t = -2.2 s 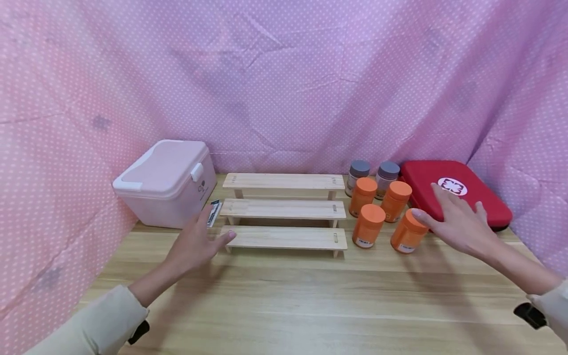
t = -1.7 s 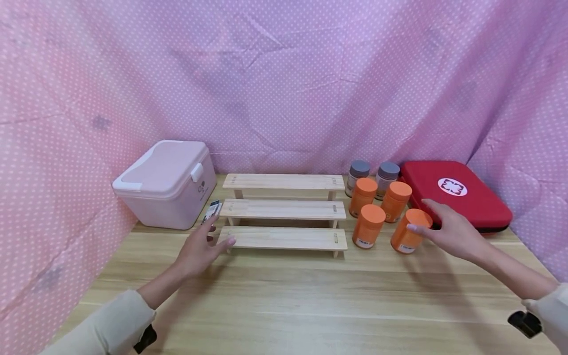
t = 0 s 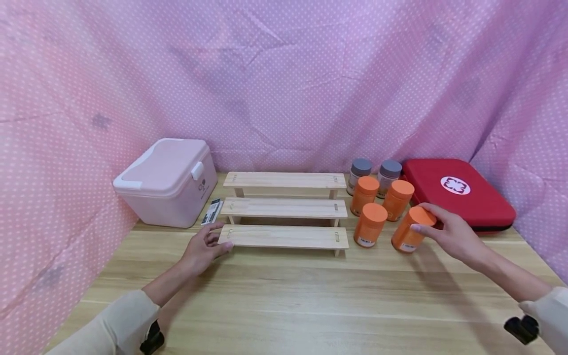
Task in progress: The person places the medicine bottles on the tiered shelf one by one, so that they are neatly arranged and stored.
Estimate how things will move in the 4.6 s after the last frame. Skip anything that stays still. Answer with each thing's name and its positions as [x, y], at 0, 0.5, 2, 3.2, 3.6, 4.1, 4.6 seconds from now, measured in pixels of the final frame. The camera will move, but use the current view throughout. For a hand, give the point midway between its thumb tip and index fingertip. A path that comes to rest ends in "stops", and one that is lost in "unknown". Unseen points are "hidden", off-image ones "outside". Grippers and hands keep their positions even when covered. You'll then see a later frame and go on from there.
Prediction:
orange medicine bottle: [413, 230] [427, 190] [302, 140] [268, 163] stops
right hand: [417, 217] [434, 178] [295, 129] [254, 152] [256, 149] [307, 144] [373, 188]

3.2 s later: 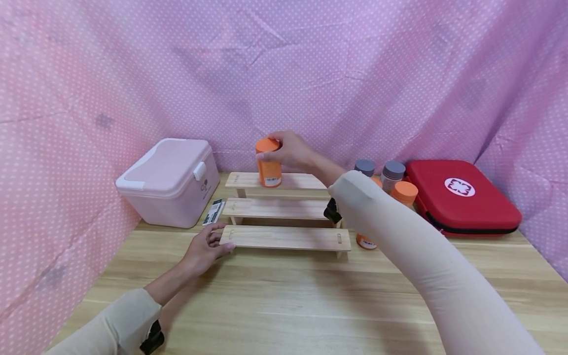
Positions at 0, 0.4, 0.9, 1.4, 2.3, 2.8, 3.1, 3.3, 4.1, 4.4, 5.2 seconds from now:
orange medicine bottle: [366, 242] [366, 242] [366, 242] [366, 242] [373, 229] [377, 226] [381, 225] [388, 209] [335, 157] [317, 160] [316, 163]
right hand: [256, 152] [258, 149] [309, 145] [376, 189] [373, 218] [379, 214] [385, 212] [392, 197] [337, 142] [314, 145] [312, 147]

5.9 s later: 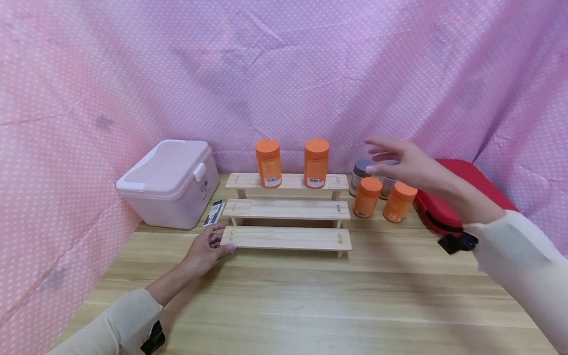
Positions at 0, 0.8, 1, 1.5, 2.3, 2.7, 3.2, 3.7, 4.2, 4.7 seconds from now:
orange medicine bottle: [399, 202] [399, 202] [399, 202] [399, 202] [399, 201] [400, 202] [402, 205] [408, 208] [404, 207] [378, 195]
right hand: [364, 154] [408, 210] [413, 206] [413, 186] [405, 189] [405, 189] [408, 193] [417, 198] [416, 195] [389, 182]

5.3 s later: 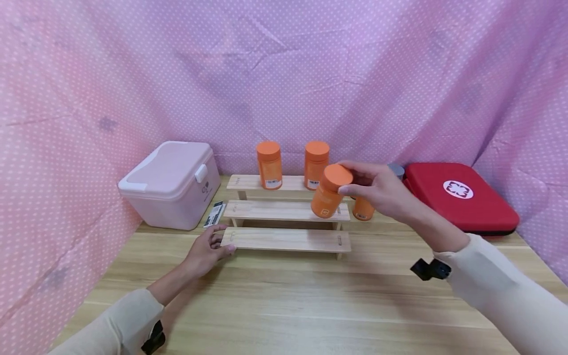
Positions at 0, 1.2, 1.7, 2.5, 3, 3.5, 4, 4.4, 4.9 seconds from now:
orange medicine bottle: [330, 191] [269, 196] stops
orange medicine bottle: [363, 210] [363, 210] [363, 210] [363, 210] [363, 210] [363, 210] [363, 210] [364, 198] [363, 198]
right hand: [334, 179] [262, 187] [262, 185] [321, 199] [382, 201] [392, 199] [377, 188] [367, 188] [368, 188]

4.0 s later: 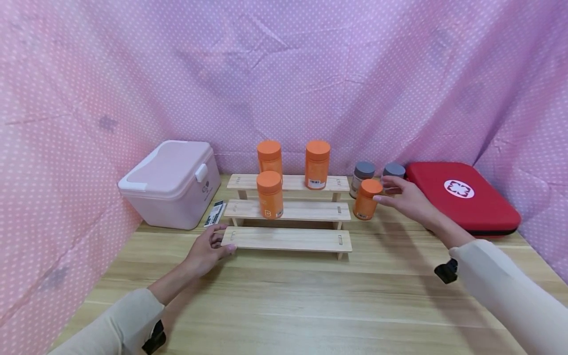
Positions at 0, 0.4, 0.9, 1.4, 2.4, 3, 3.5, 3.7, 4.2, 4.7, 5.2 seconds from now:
orange medicine bottle: [367, 199] [366, 199] [366, 199] [366, 199] [389, 201] [390, 198] [358, 189] [340, 191] [321, 196] stops
right hand: [378, 187] [368, 187] [368, 188] [369, 187] [399, 190] [398, 188] [364, 179] [343, 180] [322, 185] [316, 184] [316, 185]

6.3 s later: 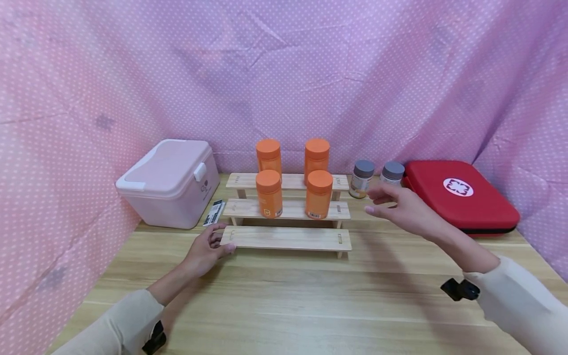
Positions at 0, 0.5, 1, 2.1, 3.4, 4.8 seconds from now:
clear medicine bottle with gray cap: [390, 177] [390, 177] [390, 177] [389, 180] [397, 181] [339, 215]
right hand: [366, 202] [382, 200] [390, 179] [391, 165] [401, 170] [340, 209]

